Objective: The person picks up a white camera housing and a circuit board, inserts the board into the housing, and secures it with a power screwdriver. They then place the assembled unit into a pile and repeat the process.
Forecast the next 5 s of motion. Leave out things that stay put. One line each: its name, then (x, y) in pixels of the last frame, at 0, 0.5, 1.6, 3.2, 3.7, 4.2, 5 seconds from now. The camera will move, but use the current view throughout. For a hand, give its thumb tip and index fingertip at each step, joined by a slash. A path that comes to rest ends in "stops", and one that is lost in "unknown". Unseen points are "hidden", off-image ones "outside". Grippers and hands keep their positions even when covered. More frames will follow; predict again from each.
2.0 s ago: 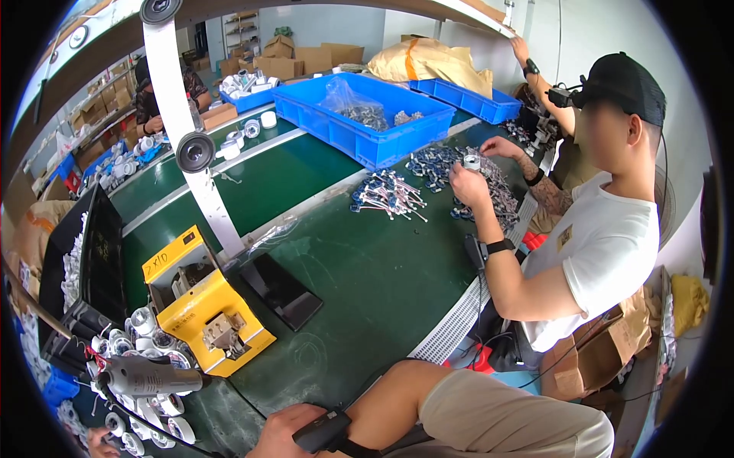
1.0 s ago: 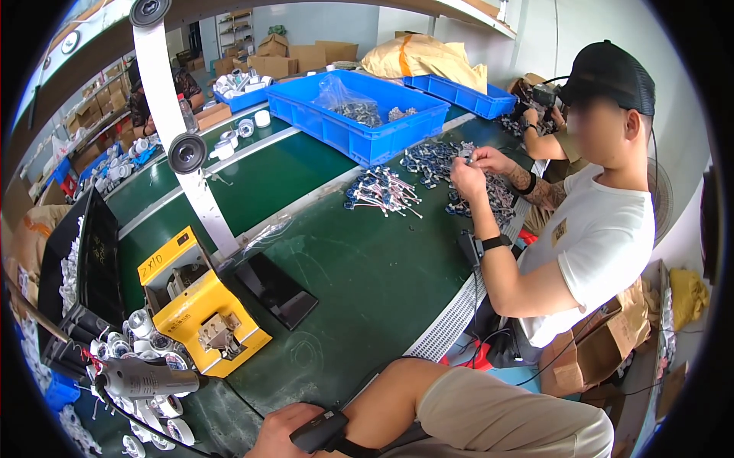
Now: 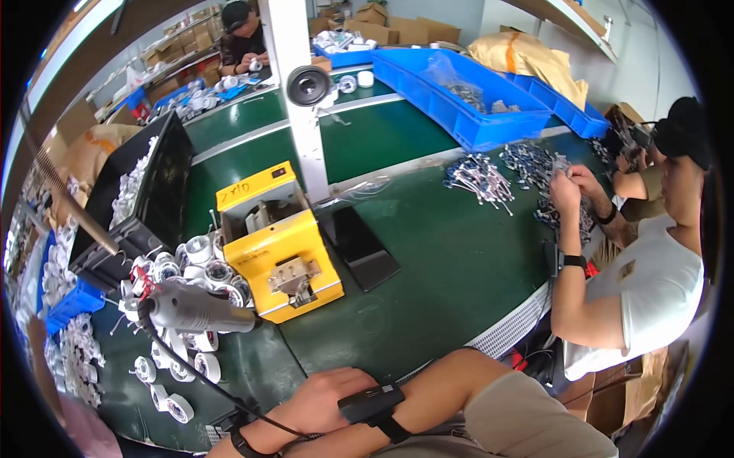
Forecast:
white round camera housing with wired board: (566, 167) (566, 167) (566, 167) (566, 167) (566, 167) (566, 167) (449, 229)
right hand: outside outside outside outside outside outside (437, 247)/(450, 213)

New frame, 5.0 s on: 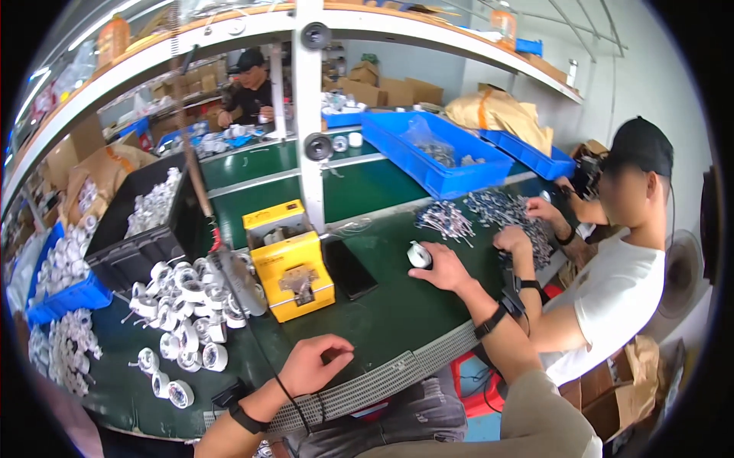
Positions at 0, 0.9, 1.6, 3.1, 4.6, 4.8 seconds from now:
gray power screwdriver: (239, 281) (239, 281) (239, 281) (239, 281) (304, 221) (305, 221)
white round camera housing with wired board: (420, 256) (303, 329) (314, 333) (312, 324) (306, 331) (306, 331)
left hand: (349, 356)/(348, 348) (287, 326)/(305, 320) (294, 324)/(315, 320) (303, 334)/(303, 303) (310, 329)/(313, 316) (310, 329)/(313, 316)
right hand: (412, 273)/(422, 247) (327, 323)/(325, 321) (322, 342)/(328, 335) (320, 334)/(318, 315) (297, 226)/(300, 211) (297, 225)/(300, 212)

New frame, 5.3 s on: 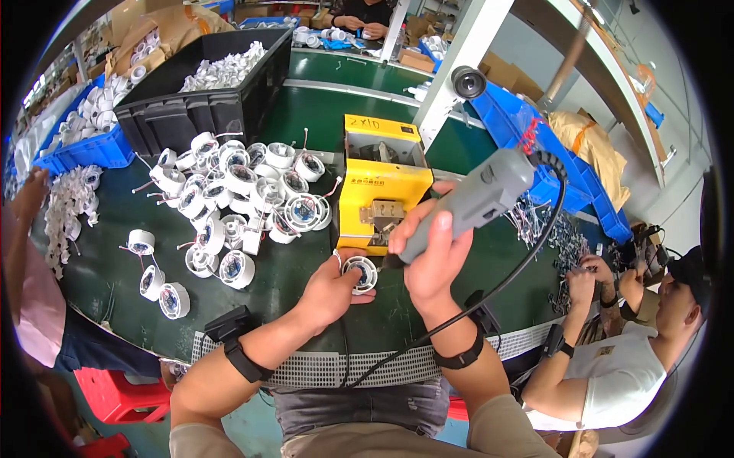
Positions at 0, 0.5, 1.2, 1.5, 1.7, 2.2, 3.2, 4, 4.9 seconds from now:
gray power screwdriver: (473, 202) (454, 209) (442, 215) (432, 212) (428, 215) (440, 220) (418, 208) (412, 207) (398, 205)
pile of white camera housings: (236, 195) (236, 195) (236, 195) (236, 195) (236, 195) (236, 195) (232, 191) (218, 186) (200, 184)
left hand: (359, 269)/(366, 259) (360, 270)/(369, 260) (359, 269)/(366, 258) (359, 269)/(367, 259) (359, 268)/(368, 260) (365, 265)/(373, 265) (318, 232)/(322, 192) (252, 259)/(250, 233) (222, 250)/(228, 224)
right hand: (441, 208)/(433, 186) (420, 230)/(412, 197) (406, 244)/(404, 202) (392, 248)/(394, 204) (386, 253)/(388, 208) (408, 263)/(401, 208) (371, 236)/(389, 210) (369, 234)/(395, 202) (356, 233)/(383, 201)

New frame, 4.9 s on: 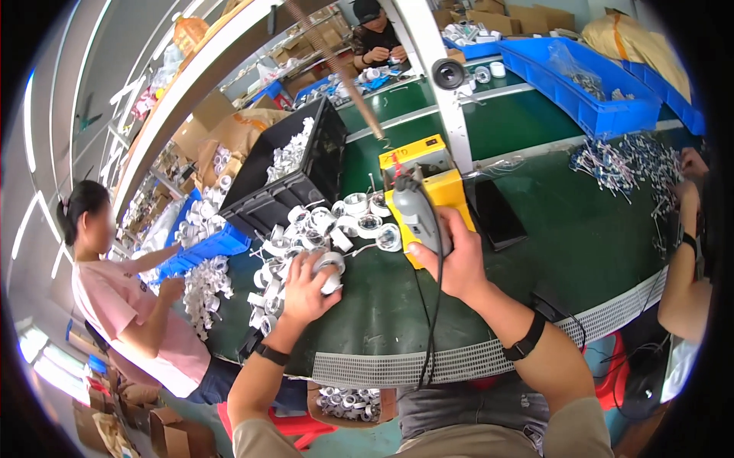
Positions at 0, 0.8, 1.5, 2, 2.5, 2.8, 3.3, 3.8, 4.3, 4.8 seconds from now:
gray power screwdriver: (420, 215) (427, 199) (410, 218) (408, 221) (407, 224) (439, 203) (401, 215) (395, 224) (417, 219) (464, 214)
pile of white camera housings: (304, 246) (296, 251) (290, 258) (285, 261) (292, 260) stops
left hand: (335, 290)/(333, 269) (408, 243)/(394, 197) (334, 278)/(315, 262) (364, 246)/(350, 216) (345, 244)/(341, 238) (538, 432)/(552, 418) outside outside/(559, 440) (509, 408)/(523, 407) (452, 273)/(449, 267)
right hand: (413, 247)/(431, 213) (422, 232)/(440, 201) (403, 251)/(423, 216) (404, 253)/(423, 217) (399, 258)/(419, 220) (429, 230)/(450, 196) (396, 249)/(417, 202) (398, 254)/(412, 203) (408, 250)/(423, 215) (451, 262)/(456, 241)

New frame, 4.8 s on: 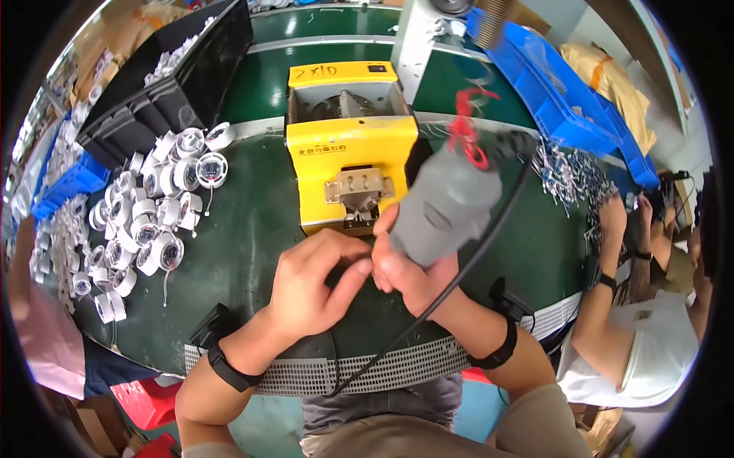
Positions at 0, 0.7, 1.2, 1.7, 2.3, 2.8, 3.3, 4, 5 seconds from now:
gray power screwdriver: (443, 208) (429, 202) (421, 202) (402, 189) (272, 188) stops
white round camera housing with wired board: hidden hidden hidden hidden hidden hidden (462, 203) (461, 161) (371, 270)
left hand: (366, 261)/(363, 252) (370, 291)/(360, 291) (356, 272)/(358, 274) (369, 303)/(374, 289) (344, 249)/(326, 259) (349, 247)/(332, 255) (360, 267)/(349, 265) (382, 279)/(384, 264) (359, 265)/(380, 237)
right hand: (374, 254)/(380, 218) (374, 262)/(371, 232) (358, 252)/(358, 223) (353, 245)/(367, 186) (430, 342)/(425, 323) (431, 334)/(429, 328) (423, 107)/(425, 94) (449, 197)/(462, 158) (407, 280)/(407, 277)

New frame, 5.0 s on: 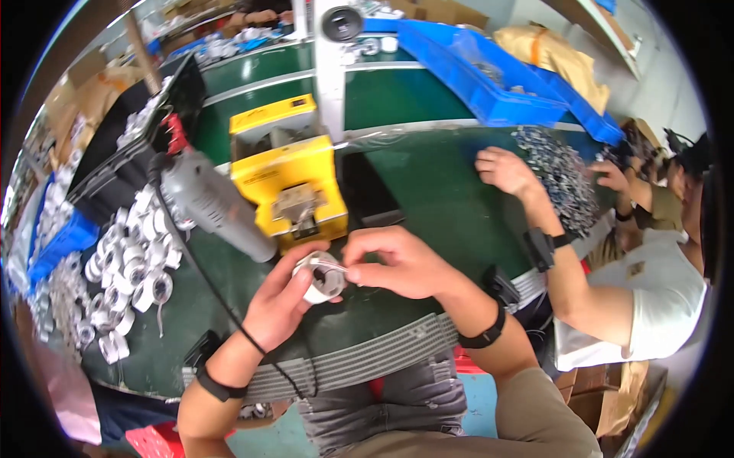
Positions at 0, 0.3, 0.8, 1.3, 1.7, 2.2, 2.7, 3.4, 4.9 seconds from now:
gray power screwdriver: (213, 204) (213, 204) (213, 204) (213, 204) (213, 204) (213, 204) (213, 204) (204, 199) (326, 160)
white round camera housing with wired board: (320, 277) (312, 279) (294, 272) (287, 269) (305, 266) (307, 273) (302, 276) hidden (314, 270)
left hand: (300, 270)/(319, 246) (285, 258)/(318, 245) (259, 255)/(276, 234) (258, 269)/(265, 229) (286, 263)/(298, 222) (293, 272)/(302, 232) (300, 269)/(302, 245) (293, 277)/(302, 260) (301, 263)/(311, 255)
right hand: (345, 276)/(346, 274) (338, 282)/(343, 278) (325, 269)/(326, 252) (320, 267)/(309, 261) (331, 271)/(323, 256) (319, 280)/(316, 263) (309, 268)/(310, 253) (222, 247)/(244, 173) (292, 192)/(306, 159)

